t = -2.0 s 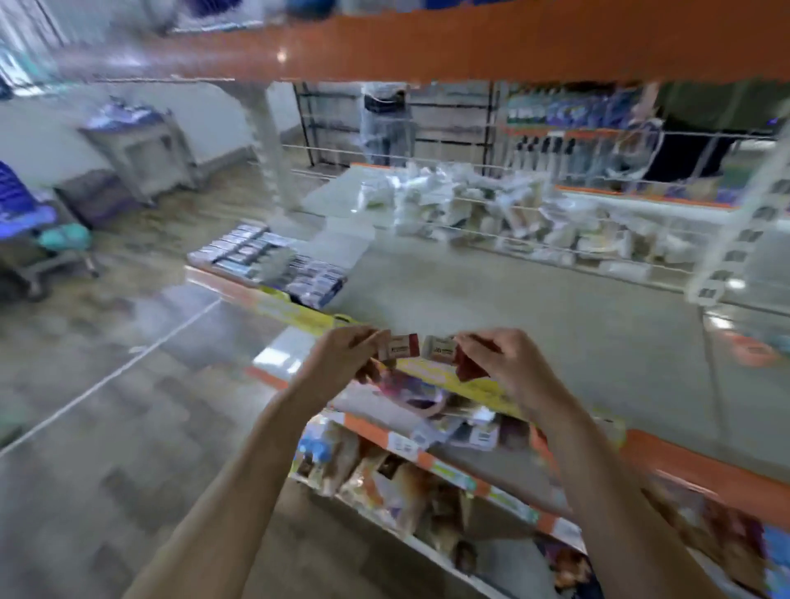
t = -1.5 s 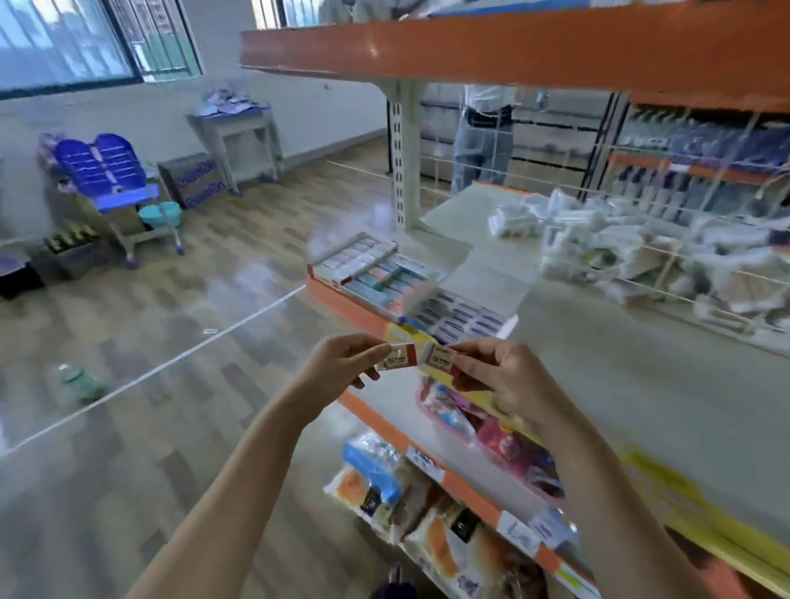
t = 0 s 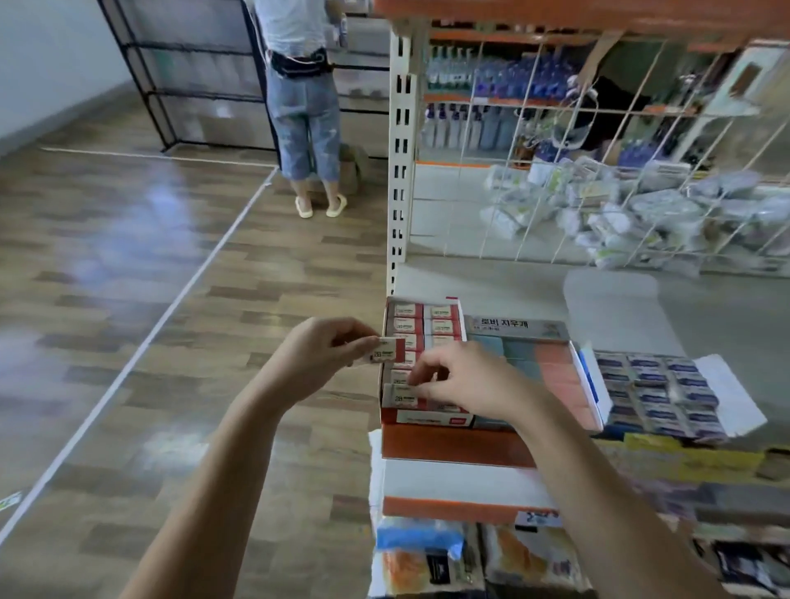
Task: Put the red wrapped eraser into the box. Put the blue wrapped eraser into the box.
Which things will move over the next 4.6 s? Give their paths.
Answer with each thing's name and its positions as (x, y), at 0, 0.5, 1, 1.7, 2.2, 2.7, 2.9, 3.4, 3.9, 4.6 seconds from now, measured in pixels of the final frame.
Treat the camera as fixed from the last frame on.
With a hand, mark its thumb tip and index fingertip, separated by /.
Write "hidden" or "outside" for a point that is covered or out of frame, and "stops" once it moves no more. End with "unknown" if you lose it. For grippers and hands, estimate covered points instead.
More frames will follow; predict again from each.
red wrapped eraser: (388, 351) (453, 379) (451, 392) hidden hidden hidden hidden hidden hidden hidden
left hand: (380, 340)/(386, 341) (451, 365)/(449, 366) (450, 380)/(452, 378) (650, 346)/(643, 334) outside outside outside outside outside outside
right hand: (405, 386)/(403, 382) (477, 372)/(467, 353) (478, 375)/(470, 352) (662, 353)/(658, 325) outside outside outside outside outside outside

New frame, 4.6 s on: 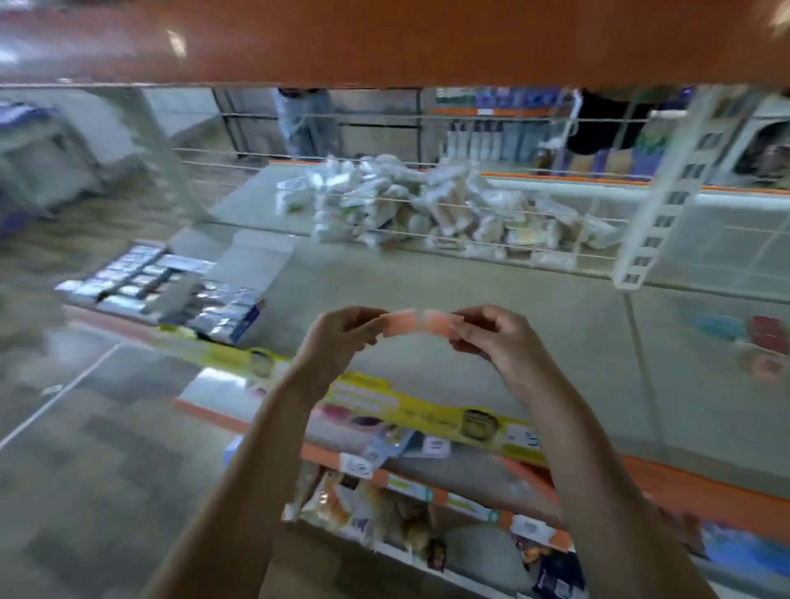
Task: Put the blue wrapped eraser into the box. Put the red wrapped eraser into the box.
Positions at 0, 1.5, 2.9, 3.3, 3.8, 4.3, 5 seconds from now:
orange eraser: (399, 324) (122, 248) (161, 285) hidden hidden hidden hidden
orange eraser: (439, 324) (150, 294) (150, 296) (150, 296) hidden hidden hidden
orange eraser: (765, 367) (765, 367) (765, 367) (765, 367) (765, 367) (765, 367) (770, 382)
left hand: (383, 320)/(391, 317) (117, 244)/(125, 240) (165, 279)/(178, 280) (209, 247)/(227, 241) (451, 375)/(473, 352) (720, 429)/(737, 401) (766, 377)/(779, 369)
right hand: (453, 326)/(450, 320) (156, 287)/(157, 289) (178, 269)/(182, 265) (237, 261)/(250, 254) (488, 404)/(514, 374) (788, 481)/outside outside

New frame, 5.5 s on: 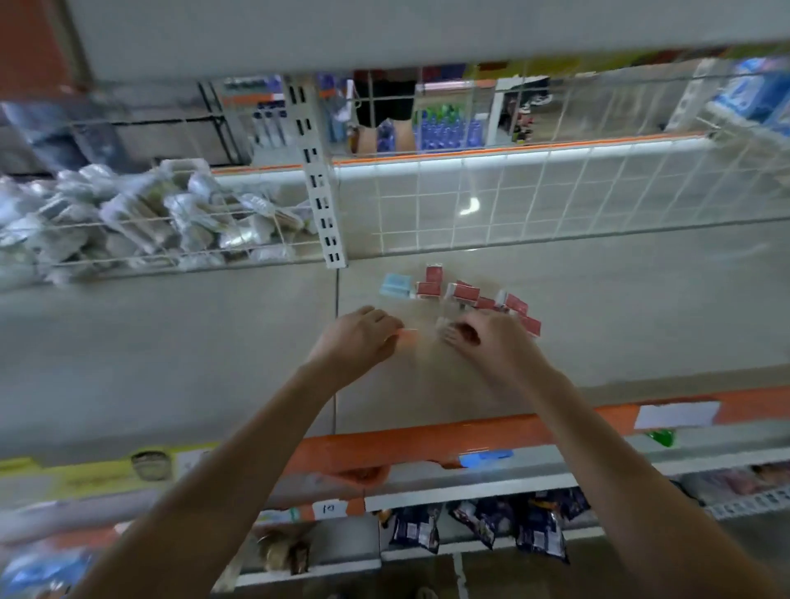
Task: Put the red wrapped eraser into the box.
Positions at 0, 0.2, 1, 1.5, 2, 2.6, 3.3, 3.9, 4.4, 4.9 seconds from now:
orange eraser: (406, 333) (334, 340) outside outside outside outside hidden hidden hidden hidden
red wrapped eraser: (454, 330) (379, 340) outside outside outside outside outside outside hidden hidden
left hand: (396, 335)/(402, 323) (325, 339)/(332, 337) outside outside outside outside outside outside outside outside/(43, 417)
right hand: (445, 329)/(456, 332) (383, 338)/(382, 329) outside outside outside outside outside outside outside (17, 472)/(72, 430)

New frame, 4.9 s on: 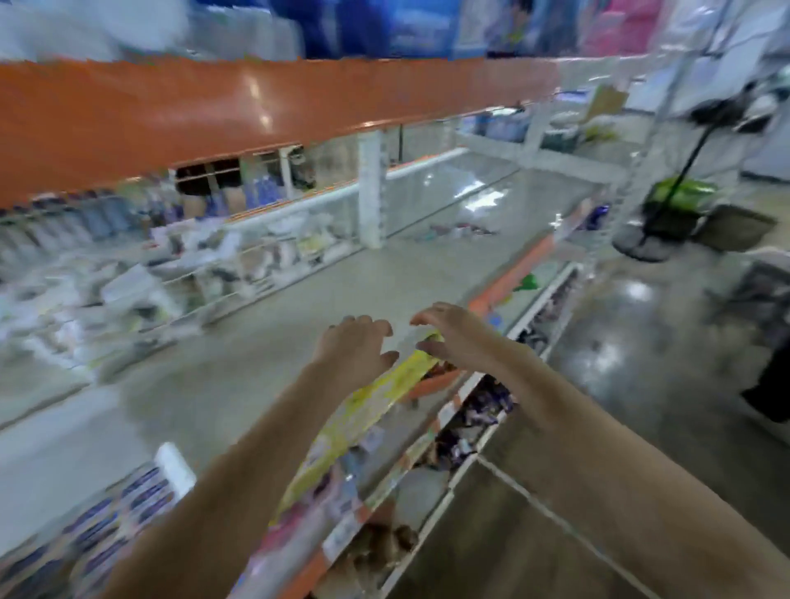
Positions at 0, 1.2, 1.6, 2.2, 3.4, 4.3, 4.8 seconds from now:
red wrapped eraser: hidden (451, 231) (448, 239) (355, 458) outside outside hidden
red wrapped eraser: hidden (489, 230) (467, 230) (374, 409) outside outside hidden
left hand: (398, 347)/(390, 325) (456, 231)/(456, 223) (443, 243)/(448, 241) (332, 473)/(355, 461) outside outside outside
right hand: (415, 344)/(412, 320) (493, 230)/(484, 223) (474, 226)/(463, 228) (376, 387)/(379, 407) outside outside outside

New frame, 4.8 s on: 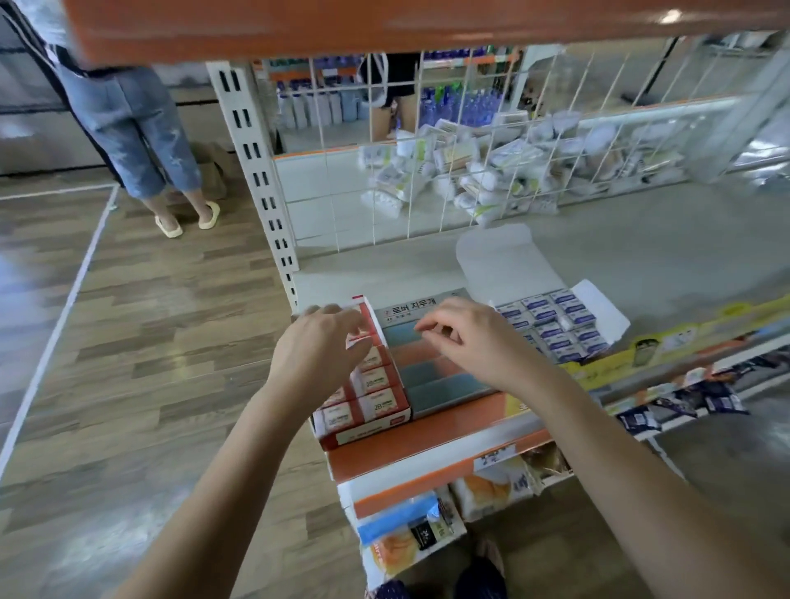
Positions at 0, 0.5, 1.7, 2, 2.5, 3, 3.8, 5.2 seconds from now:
red wrapped eraser: hidden hidden outside outside outside (785, 230) (637, 425) (287, 327)
red wrapped eraser: outside outside outside outside outside outside (682, 377) (326, 367)
left hand: (373, 331)/(373, 320) (682, 281)/(664, 254) outside outside outside outside (644, 436)/(646, 425) (273, 323)/(282, 315)
right hand: (422, 332)/(414, 325) (693, 287)/(684, 263) outside outside outside outside (688, 361)/(708, 374) (328, 359)/(320, 355)

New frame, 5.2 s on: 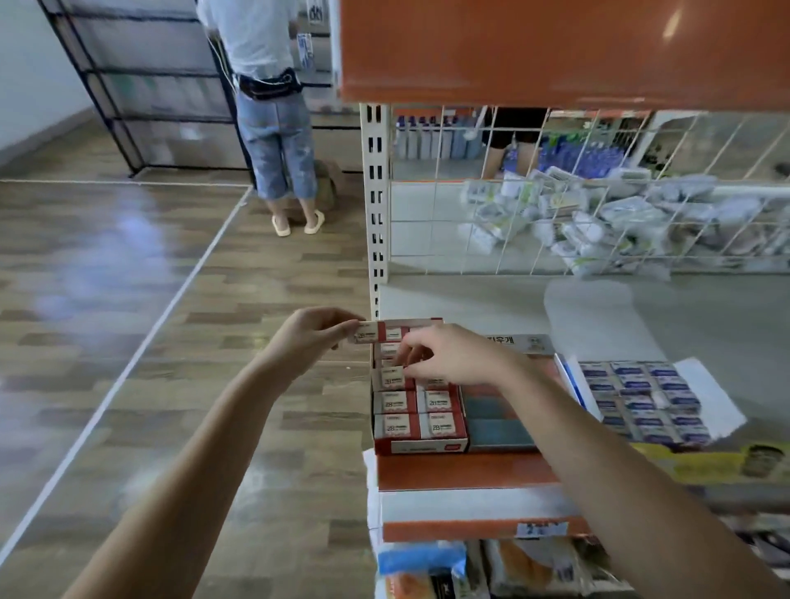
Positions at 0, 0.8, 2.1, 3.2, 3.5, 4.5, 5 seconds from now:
red wrapped eraser: (368, 331) (431, 354) hidden hidden hidden hidden hidden
red wrapped eraser: hidden hidden hidden outside outside outside (696, 476)
red wrapped eraser: hidden hidden hidden outside outside outside (712, 430)
left hand: (358, 323)/(367, 319) (430, 347)/(430, 346) outside outside outside outside (687, 483)/(690, 462)
right hand: (398, 369)/(391, 364) (454, 342)/(445, 335) outside outside outside outside (720, 415)/(727, 426)

